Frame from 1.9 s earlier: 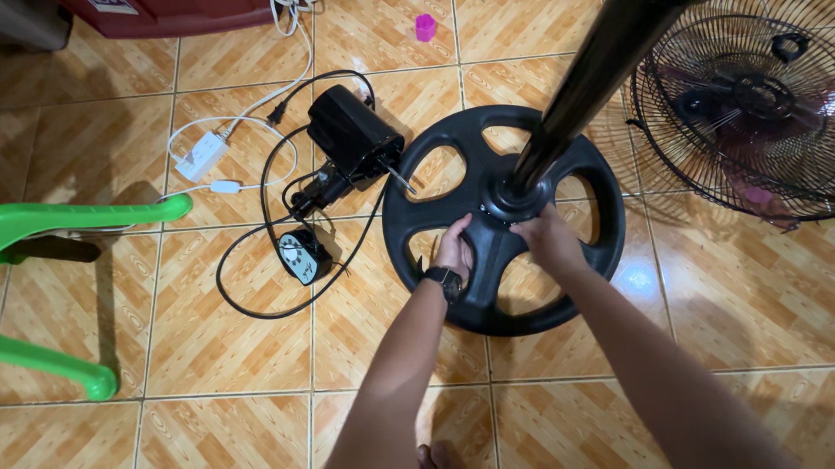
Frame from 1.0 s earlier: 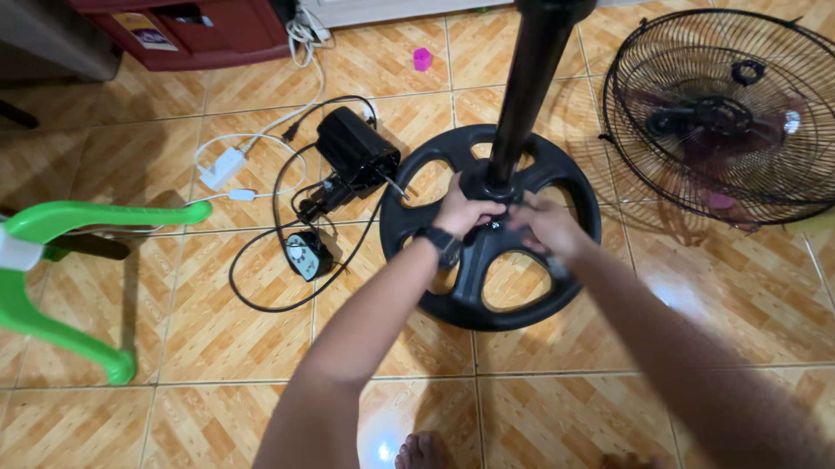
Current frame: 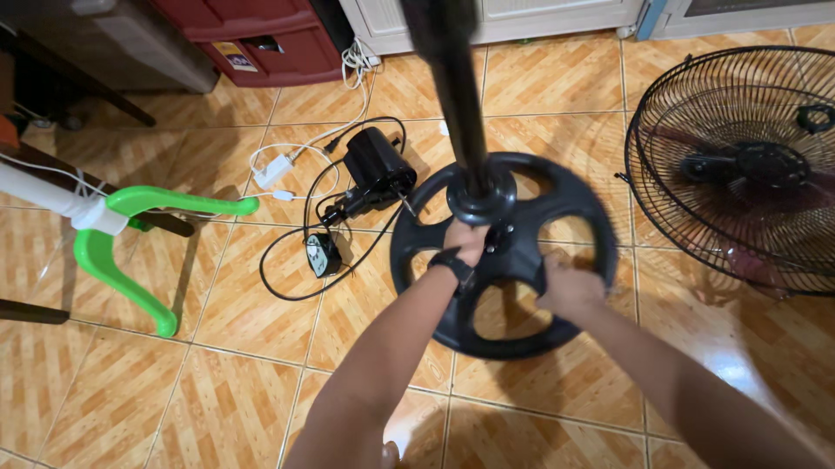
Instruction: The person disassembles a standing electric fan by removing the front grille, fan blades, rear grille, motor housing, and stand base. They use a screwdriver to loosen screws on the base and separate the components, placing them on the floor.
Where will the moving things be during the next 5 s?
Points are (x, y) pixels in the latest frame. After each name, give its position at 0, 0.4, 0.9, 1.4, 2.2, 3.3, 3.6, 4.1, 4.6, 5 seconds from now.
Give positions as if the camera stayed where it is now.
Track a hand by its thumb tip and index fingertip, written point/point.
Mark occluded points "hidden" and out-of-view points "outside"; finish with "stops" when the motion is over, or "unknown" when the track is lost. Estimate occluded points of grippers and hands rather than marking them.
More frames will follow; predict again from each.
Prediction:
black fan stand with round base: (496, 228) (528, 222) (545, 221) (523, 192) (520, 185) (528, 182) (498, 179) (490, 191) (491, 187) (494, 183)
black-handled screwdriver: hidden hidden hidden hidden (589, 206) (604, 133) (567, 155) (552, 189) (540, 185) (539, 188)
left hand: (492, 214)/(482, 204) (523, 169)/(512, 164) (493, 148)/(487, 154) (451, 160)/(469, 176) (499, 191)/(493, 186) (509, 181)/(510, 175) (484, 185)/(489, 185) (485, 189)/(488, 196) (484, 180)/(493, 192) (485, 184)/(495, 187)
right hand: (540, 302)/(551, 254) (597, 289)/(601, 242) (639, 258)/(633, 215) (676, 46)/(677, 17) (573, 195)/(562, 204) (589, 166)/(590, 147) (550, 172)/(551, 164) (519, 210)/(536, 197) (523, 192)/(524, 190) (528, 201)/(518, 183)

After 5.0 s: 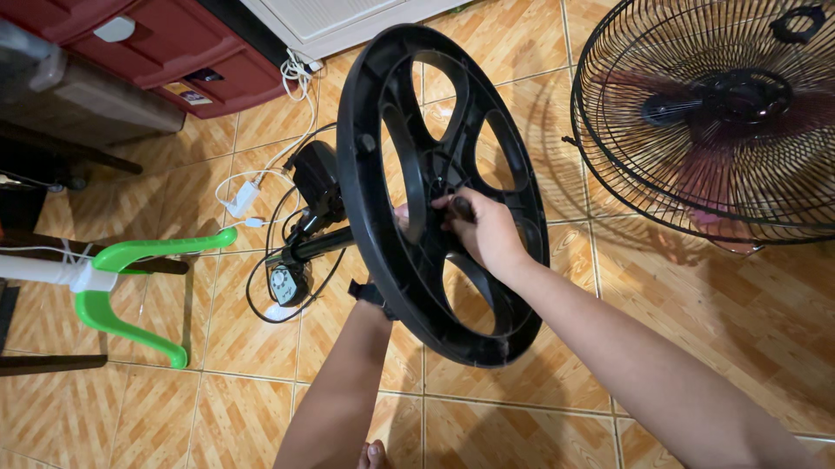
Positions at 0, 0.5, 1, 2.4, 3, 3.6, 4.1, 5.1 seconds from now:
black fan stand with round base: (424, 206) (424, 208) (450, 221) (430, 214) (432, 199) (432, 201) (447, 211) (486, 211)
black-handled screwdriver: (462, 208) (467, 206) (550, 189) (623, 260) (599, 245) (430, 197) (484, 208) (548, 221)
left hand: (412, 212)/(425, 210) (392, 215)/(406, 208) (366, 226)/(368, 209) (356, 242)/(338, 226) (380, 209)/(397, 215) (426, 198)/(449, 192) (434, 214)/(441, 208) (465, 208)/(448, 201)
right hand: (453, 223)/(439, 207) (455, 223)/(442, 209) (518, 203)/(527, 195) (618, 274)/(625, 253) (582, 246)/(603, 249) (395, 234)/(418, 202) (475, 215)/(473, 203) (537, 235)/(519, 225)

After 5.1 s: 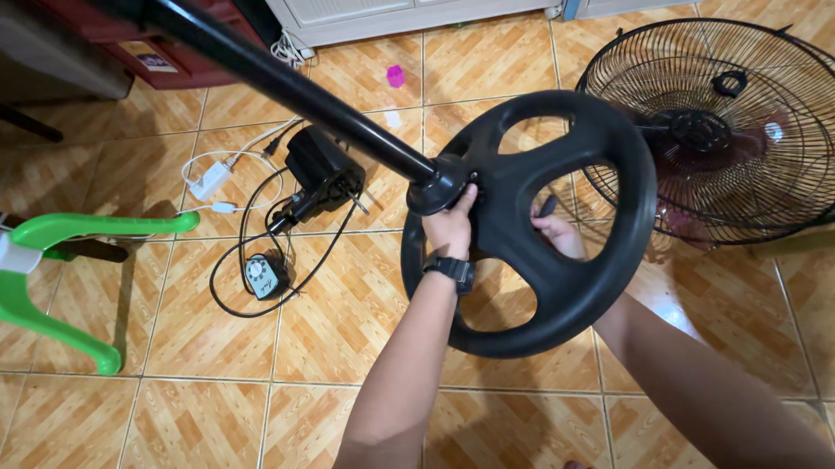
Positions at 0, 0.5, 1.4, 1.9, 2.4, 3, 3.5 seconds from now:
black fan stand with round base: (489, 195) (486, 210) (486, 213) (466, 228) (461, 229) stops
black-handled screwdriver: (547, 208) (544, 222) (548, 225) (635, 254) (602, 221) (575, 219) (514, 212)
left hand: (474, 188)/(457, 180) (484, 195)/(469, 190) (482, 199)/(467, 194) (477, 213)/(459, 205) (471, 218)/(459, 211) (469, 223)/(457, 214) (476, 241)/(441, 210)
right hand: (536, 220)/(519, 210) (539, 235)/(515, 235) (542, 229)/(519, 226) (618, 261)/(617, 263) (596, 221)/(593, 227) (569, 217)/(564, 227) (506, 213)/(500, 217)

